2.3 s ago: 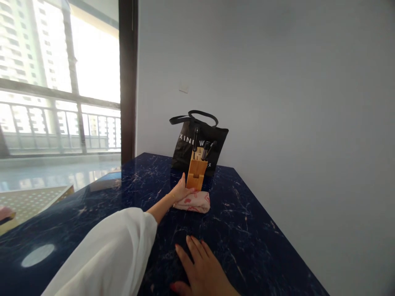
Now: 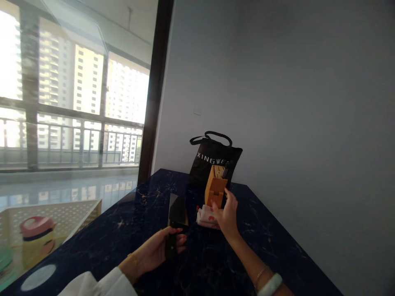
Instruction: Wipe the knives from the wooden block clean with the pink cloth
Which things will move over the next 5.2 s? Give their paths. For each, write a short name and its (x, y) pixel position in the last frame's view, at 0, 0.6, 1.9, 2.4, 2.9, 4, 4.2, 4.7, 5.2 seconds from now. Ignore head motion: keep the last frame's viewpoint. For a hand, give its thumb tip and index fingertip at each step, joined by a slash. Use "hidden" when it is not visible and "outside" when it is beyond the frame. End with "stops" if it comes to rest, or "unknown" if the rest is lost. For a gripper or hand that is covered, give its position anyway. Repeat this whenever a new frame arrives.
wooden knife block: (216, 187) (223, 187) stops
pink patterned cloth: (208, 217) (208, 217) (191, 213) (201, 219) (202, 219) (200, 213) (199, 214) (199, 214) (196, 216)
black-handled cleaver: (177, 218) (178, 221) (175, 223) (181, 224) (182, 226) (183, 223) stops
left hand: (178, 231)/(181, 231) (180, 235)/(183, 235) (178, 232)/(173, 237) (176, 239)/(176, 236) (176, 238)/(175, 236) (177, 237)/(176, 237) (179, 238)/(176, 239) (177, 234)/(177, 235) (174, 225)/(173, 238)
right hand: (217, 202)/(226, 188) (217, 191)/(236, 184) (185, 218)/(183, 216) (192, 226)/(190, 216) (193, 225)/(191, 215) (192, 222)/(190, 214) (191, 224)/(187, 216) (190, 227)/(185, 218) (185, 224)/(182, 219)

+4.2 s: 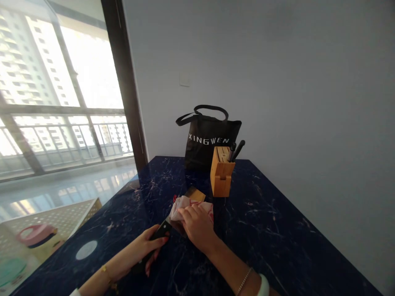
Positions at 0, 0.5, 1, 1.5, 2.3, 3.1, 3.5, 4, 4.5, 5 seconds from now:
pink patterned cloth: (190, 209) (190, 208) (186, 212) (188, 209) (184, 210) (187, 211) (183, 210) (188, 208) (186, 210) (181, 207)
left hand: (169, 236)/(170, 233) (168, 232)/(172, 227) (162, 225)/(164, 237) (158, 231)/(164, 227) (161, 230)/(168, 227) (170, 230)/(172, 227) (169, 230)/(170, 227) (172, 237)/(173, 232) stops
right hand: (183, 218)/(179, 210) (183, 220)/(177, 212) (177, 220)/(173, 214) (176, 220)/(173, 210) (180, 221)/(176, 211) (181, 219)/(177, 211) (179, 220)/(176, 210) (184, 216)/(182, 206) (184, 219)/(180, 209) (183, 215)/(180, 206)

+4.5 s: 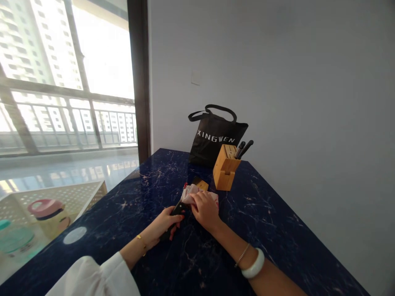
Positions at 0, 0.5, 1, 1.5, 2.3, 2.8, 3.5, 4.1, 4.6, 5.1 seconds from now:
pink patterned cloth: (198, 195) (194, 192) (197, 196) (196, 197) (195, 198) (194, 197) (198, 196) (203, 190) (208, 191) (199, 197)
black-handled cleaver: (186, 203) (185, 202) (186, 204) (185, 204) (186, 206) (185, 205) (187, 205) (190, 203) (193, 210) (188, 208)
left hand: (187, 214)/(185, 211) (187, 216)/(184, 213) (190, 215)/(186, 212) (187, 216)/(185, 213) (190, 218)/(185, 216) (187, 218)/(184, 213) (187, 217)/(183, 215) (188, 216)/(184, 216) (189, 228)/(186, 221) (190, 224)/(186, 218)
right hand: (194, 204)/(191, 195) (193, 200)/(191, 193) (191, 205)/(188, 196) (191, 207)/(187, 196) (192, 207)/(188, 199) (190, 206)/(186, 198) (194, 204)/(191, 196) (197, 199)/(192, 192) (201, 198)/(196, 190) (194, 206)/(188, 198)

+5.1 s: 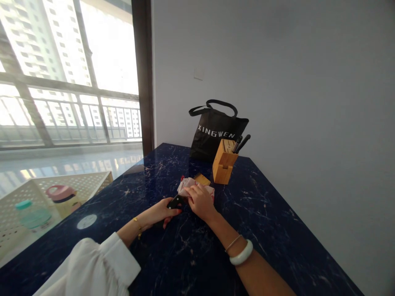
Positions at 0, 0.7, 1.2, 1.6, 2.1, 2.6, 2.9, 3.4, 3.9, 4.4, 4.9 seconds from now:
pink patterned cloth: (194, 187) (203, 183) (203, 182) (218, 182) (195, 187) (194, 187) (199, 189) (199, 187) (200, 184) (200, 185) (196, 187)
black-handled cleaver: (183, 197) (189, 200) (189, 200) (194, 202) (184, 196) stops
right hand: (190, 195)/(185, 188) (196, 188)/(192, 182) (197, 187)/(193, 181) (213, 183)/(211, 178) (191, 194)/(186, 189) (190, 195)/(184, 190) (191, 196)/(188, 190) (193, 193)/(189, 188) (193, 190)/(189, 184) (192, 191)/(189, 185) (191, 195)/(186, 188)

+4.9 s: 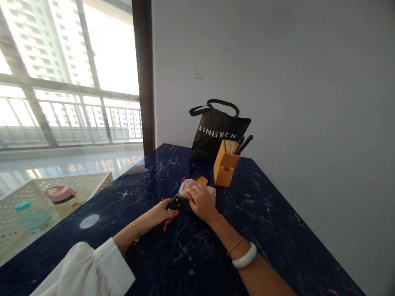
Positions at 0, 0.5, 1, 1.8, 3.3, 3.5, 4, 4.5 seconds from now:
pink patterned cloth: (196, 189) (192, 190) (212, 174) (199, 194) (218, 182) (212, 182) (195, 192) (197, 191)
black-handled cleaver: (183, 197) (183, 198) (194, 196) (183, 183) (195, 198) (191, 195) (186, 180) (186, 179)
left hand: (182, 210)/(180, 205) (181, 213)/(179, 208) (181, 216)/(183, 208) (176, 208)/(175, 202) (179, 218)/(182, 208) (178, 215)/(179, 206) (176, 207)/(175, 200) (175, 208)/(173, 205)
right hand: (191, 198)/(186, 190) (187, 198)/(181, 190) (210, 180)/(210, 174) (189, 202)/(186, 198) (218, 181)/(216, 175) (209, 187)/(205, 182) (186, 201)/(183, 194) (189, 199)/(186, 193)

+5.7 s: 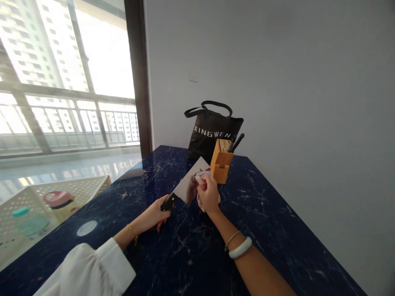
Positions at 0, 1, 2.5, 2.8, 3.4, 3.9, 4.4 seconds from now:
pink patterned cloth: (205, 184) (193, 190) (188, 193) (190, 192) (204, 189) (208, 186) (210, 179)
black-handled cleaver: (188, 185) (187, 182) (190, 185) (187, 179) (187, 186) (189, 190) (189, 195)
right hand: (202, 186)/(201, 180) (185, 197)/(182, 192) (180, 201)/(175, 193) (182, 201)/(179, 196) (203, 185)/(201, 181) (210, 182)/(208, 178) (208, 180)/(206, 174)

